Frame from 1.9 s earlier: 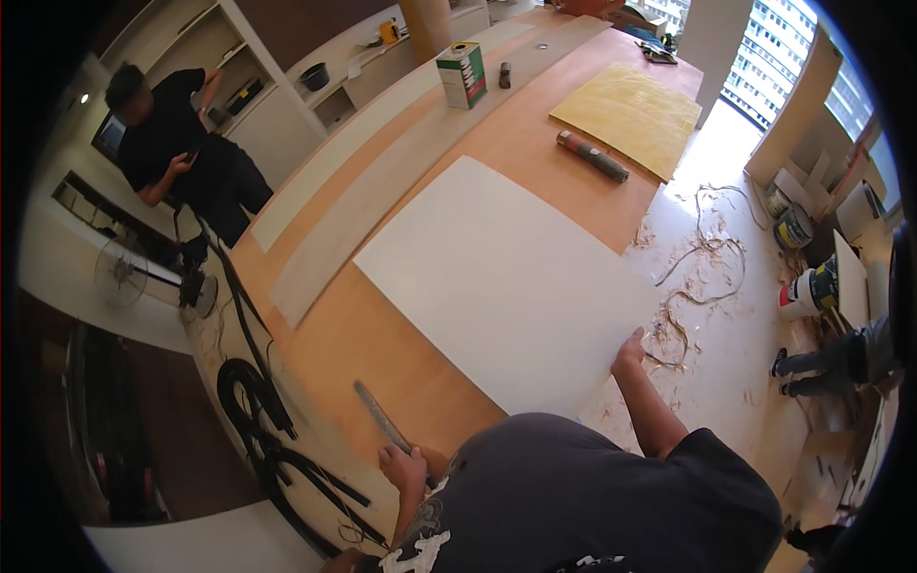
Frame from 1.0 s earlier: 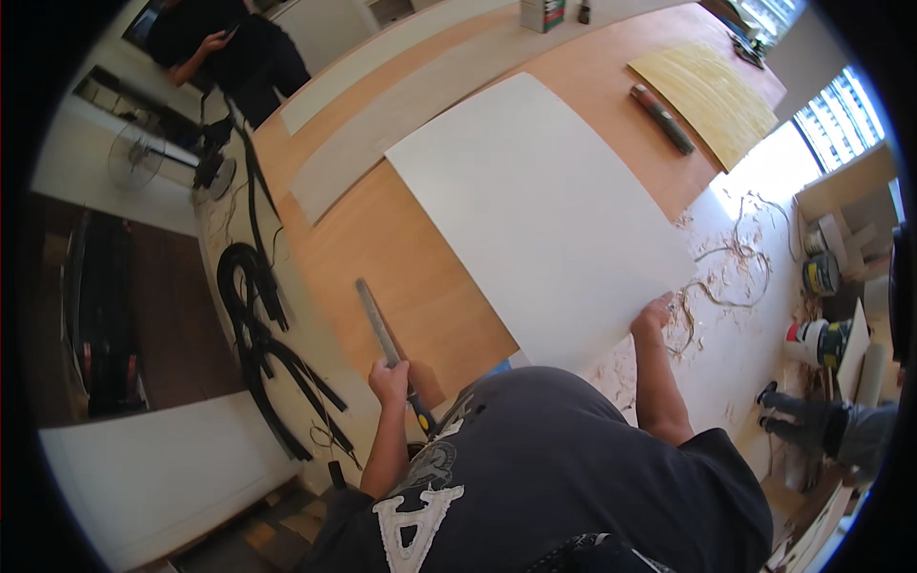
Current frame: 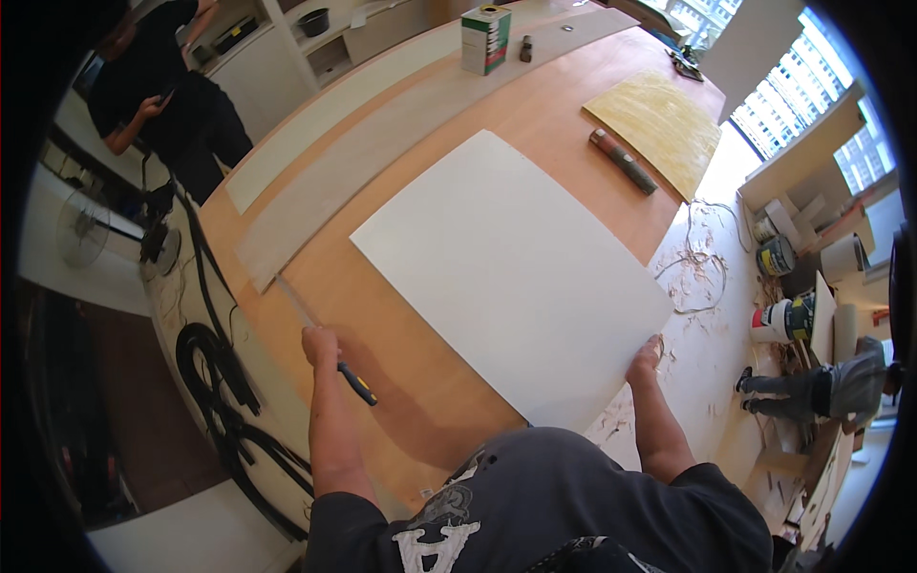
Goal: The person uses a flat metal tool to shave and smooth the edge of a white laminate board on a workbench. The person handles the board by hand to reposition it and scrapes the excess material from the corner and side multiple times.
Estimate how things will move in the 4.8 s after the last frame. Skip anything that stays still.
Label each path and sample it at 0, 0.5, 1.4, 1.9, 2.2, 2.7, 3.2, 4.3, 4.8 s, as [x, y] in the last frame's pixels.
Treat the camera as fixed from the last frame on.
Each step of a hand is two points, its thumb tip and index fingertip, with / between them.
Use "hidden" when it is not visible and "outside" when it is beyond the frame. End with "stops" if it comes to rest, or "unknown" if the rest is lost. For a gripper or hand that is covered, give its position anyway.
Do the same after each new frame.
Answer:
flat metal file with black and yellow handle: [318, 338] [309, 332] [454, 412] [511, 424] [508, 432] [494, 446] [461, 474] stops
left hand: [321, 329]/[321, 333] [312, 320]/[318, 325] [461, 411]/[458, 417] [528, 446]/[517, 438] [527, 447]/[520, 439] [511, 453]/[501, 444] [477, 474]/[473, 476] [469, 467]/[470, 470] [471, 468]/[471, 475]
right hand: [656, 332]/[637, 338] [650, 332]/[631, 337] [592, 339]/[582, 347] [582, 339]/[575, 336] [595, 329]/[583, 328] [601, 304]/[593, 305] [621, 268]/[622, 257] [577, 336]/[566, 340] [598, 339]/[586, 344]

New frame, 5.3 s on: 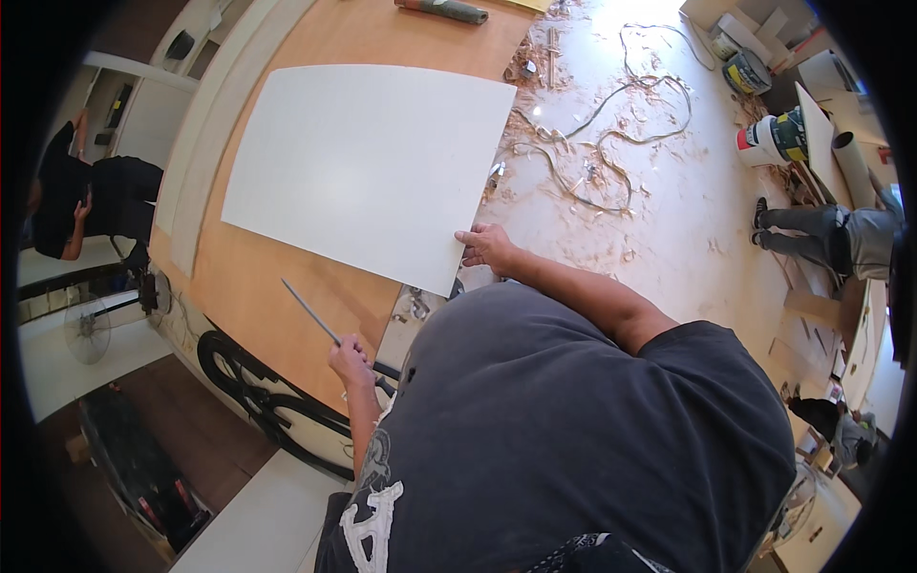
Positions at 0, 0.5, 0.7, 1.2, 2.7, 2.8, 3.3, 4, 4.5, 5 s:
white laminate board: [370, 169] [364, 163] [359, 166] [354, 180] stops
flat metal file with black and yellow handle: [340, 344] [324, 333] [318, 333] [327, 328] [464, 216] [458, 205] [464, 185] [466, 187] [470, 186] [437, 188]
left hand: [352, 336]/[352, 341] [337, 326]/[335, 333] [332, 328]/[329, 333] [348, 327]/[342, 329] [451, 231]/[460, 200] [455, 216]/[463, 186] [464, 192]/[467, 169] [467, 195]/[467, 173] [467, 193]/[469, 173] [433, 211]/[423, 184]
right hand: [456, 231]/[455, 237] [452, 265]/[455, 268] [446, 276]/[450, 278] [465, 233]/[456, 235] [486, 192]/[506, 159] [486, 183]/[505, 155] [478, 172]/[501, 142] [479, 174]/[508, 141] [483, 173]/[508, 142] [496, 152]/[493, 140]

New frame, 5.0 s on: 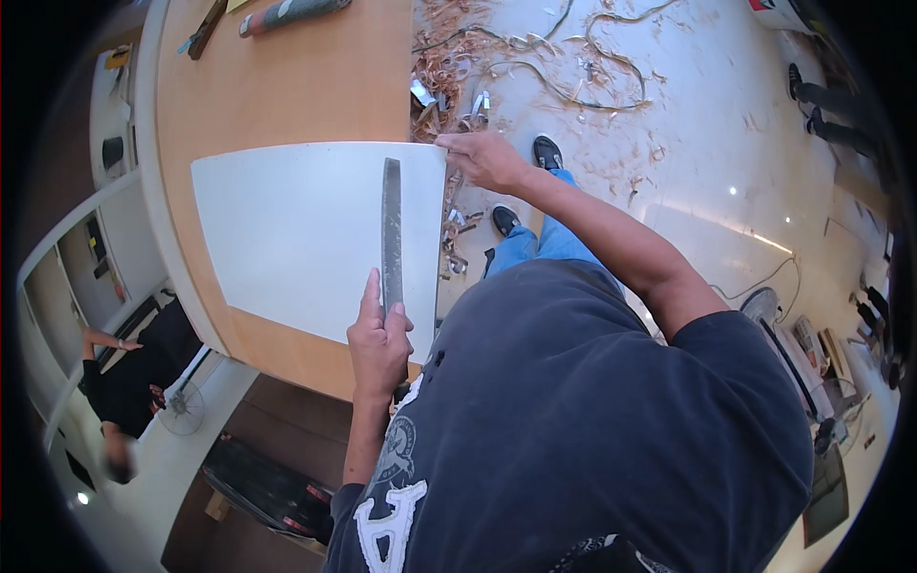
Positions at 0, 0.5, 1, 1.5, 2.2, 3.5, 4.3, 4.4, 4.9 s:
flat metal file with black and yellow handle: [391, 272] [394, 290] [418, 276] [415, 279] [428, 284] [420, 320] [422, 347] [424, 341] [418, 337]
left hand: [398, 308]/[376, 272] [402, 319]/[380, 283] [411, 308]/[410, 269] [413, 308]/[412, 271] [419, 319]/[419, 285] [415, 347]/[412, 314] [416, 379]/[411, 344] [417, 372]/[413, 338] [413, 366]/[409, 334]
right hand: [447, 160]/[438, 139] [461, 164]/[450, 145] [442, 208]/[445, 171] [436, 219]/[449, 182] [441, 237]/[450, 208] [435, 270]/[447, 247] [403, 261]/[413, 248] [403, 262]/[408, 245] [402, 264]/[405, 251]

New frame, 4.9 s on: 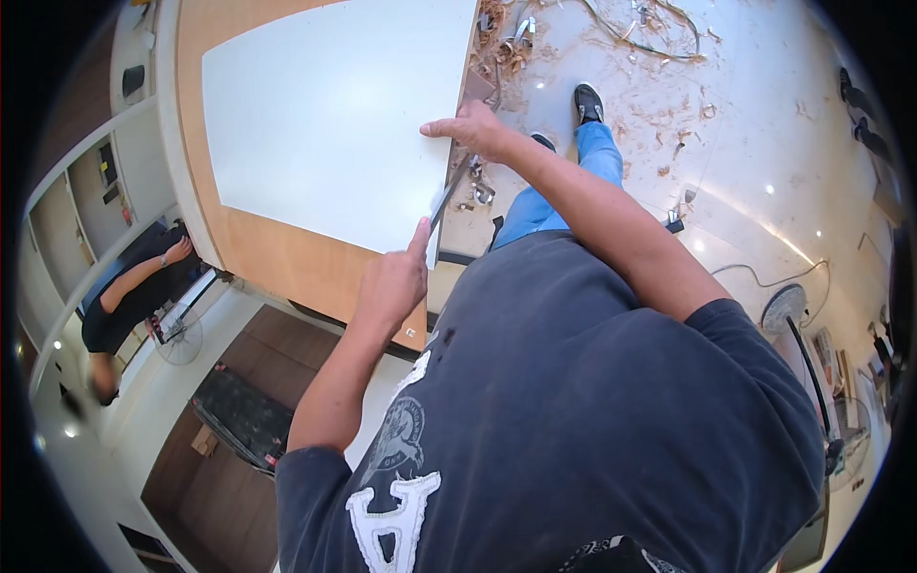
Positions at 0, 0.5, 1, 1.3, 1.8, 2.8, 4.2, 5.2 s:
white laminate board: [332, 115] [332, 117] [332, 121] [333, 124] [333, 126] [330, 126] [396, 78] [367, 90]
flat metal file with black and yellow handle: [431, 225] [435, 231] [431, 253] [433, 252] [434, 264] [458, 282] [581, 317] [330, 234]
left hand: [419, 262]/[420, 220] [426, 272]/[423, 232] [424, 278]/[415, 278] [428, 271]/[418, 276] [434, 281]/[425, 290] [456, 296]/[449, 303] [593, 329]/[591, 329] [347, 242]/[349, 238]
right hand: [424, 133]/[430, 127] [422, 130]/[430, 126] [424, 132]/[433, 127] [424, 131]/[432, 127] [423, 134]/[433, 133] [439, 138]/[448, 141] outside outside

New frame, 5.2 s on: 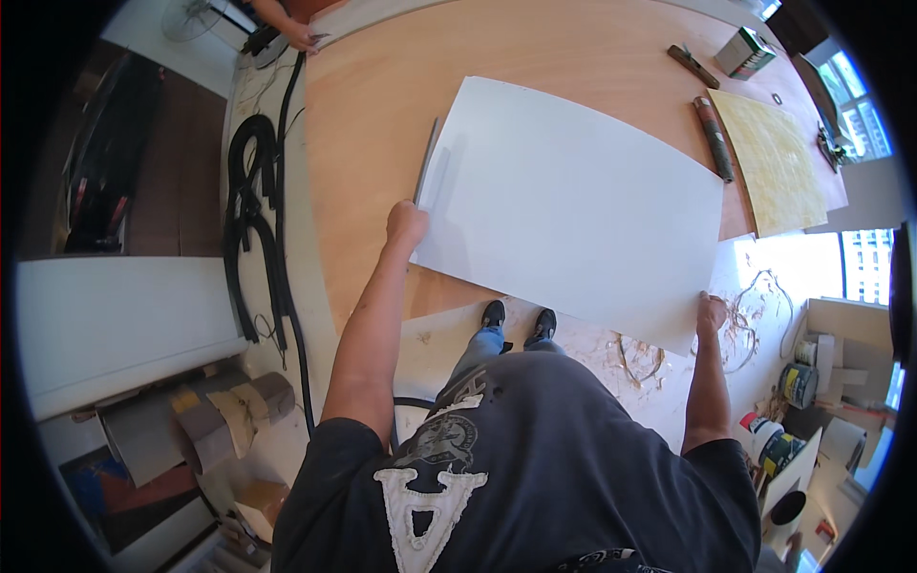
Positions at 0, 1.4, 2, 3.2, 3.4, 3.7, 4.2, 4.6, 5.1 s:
white laminate board: [573, 208] [518, 228] [520, 222] [629, 198] [633, 196] [645, 198] [650, 191] [649, 189] [640, 189]
flat metal file with black and yellow handle: [418, 193] [356, 315] [349, 292] [604, 236] [659, 262] [659, 275] stops
left hand: [418, 215]/[417, 213] [370, 318]/[366, 317] [361, 293]/[358, 294] [611, 253]/[597, 247] [663, 271]/[652, 261] [658, 282]/[650, 276] [654, 284]/[646, 280] [663, 280]/[653, 277] [664, 276]/[653, 275]
right hand: [704, 292]/[708, 298] [673, 263]/[678, 264] [659, 270]/[660, 275] [659, 268]/[654, 272] [662, 268]/[655, 271] [670, 274]/[659, 272] [680, 266]/[660, 271] [679, 264]/[661, 272] [674, 262]/[653, 270]

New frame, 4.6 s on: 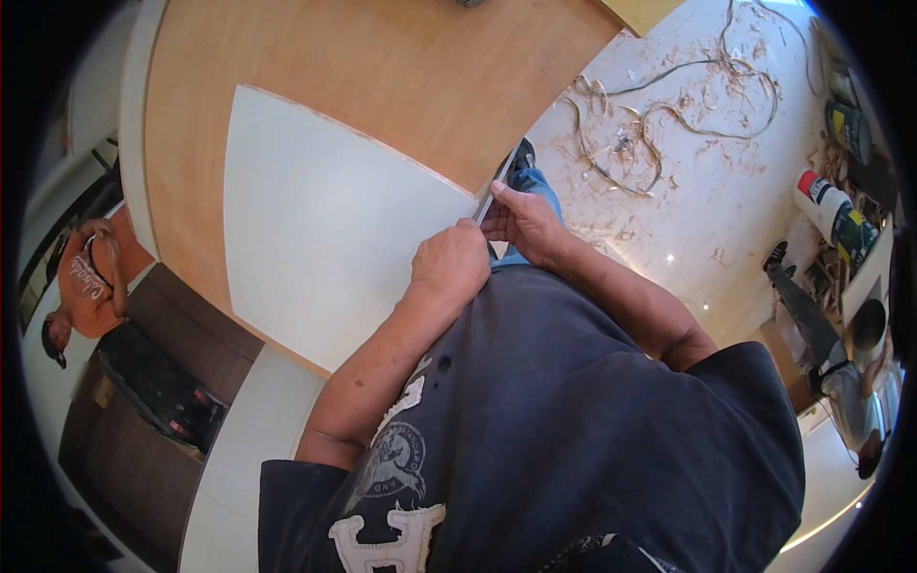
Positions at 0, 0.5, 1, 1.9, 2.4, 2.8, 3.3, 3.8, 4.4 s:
white laminate board: [332, 226] [332, 225] [330, 230] [334, 232] [330, 233] [329, 232] [329, 230] [328, 228] [323, 248]
flat metal file with black and yellow handle: [479, 215] [477, 211] [472, 220] [466, 224] [466, 225] [464, 224] [461, 226] [454, 232] [412, 250]
left hand: [472, 241]/[461, 242] [470, 237]/[461, 238] [467, 244]/[453, 246] [455, 252]/[448, 249] [456, 252]/[448, 252] [455, 250]/[447, 249] [455, 249]/[443, 250] [453, 249]/[436, 254] [408, 274]/[404, 250]
right hand: [498, 182]/[483, 206] [494, 178]/[475, 206] [492, 187]/[474, 209] [487, 190]/[472, 200] [487, 189]/[472, 200] [485, 189]/[470, 200] [481, 190]/[469, 205] [476, 213]/[465, 214] [437, 214]/[445, 218]

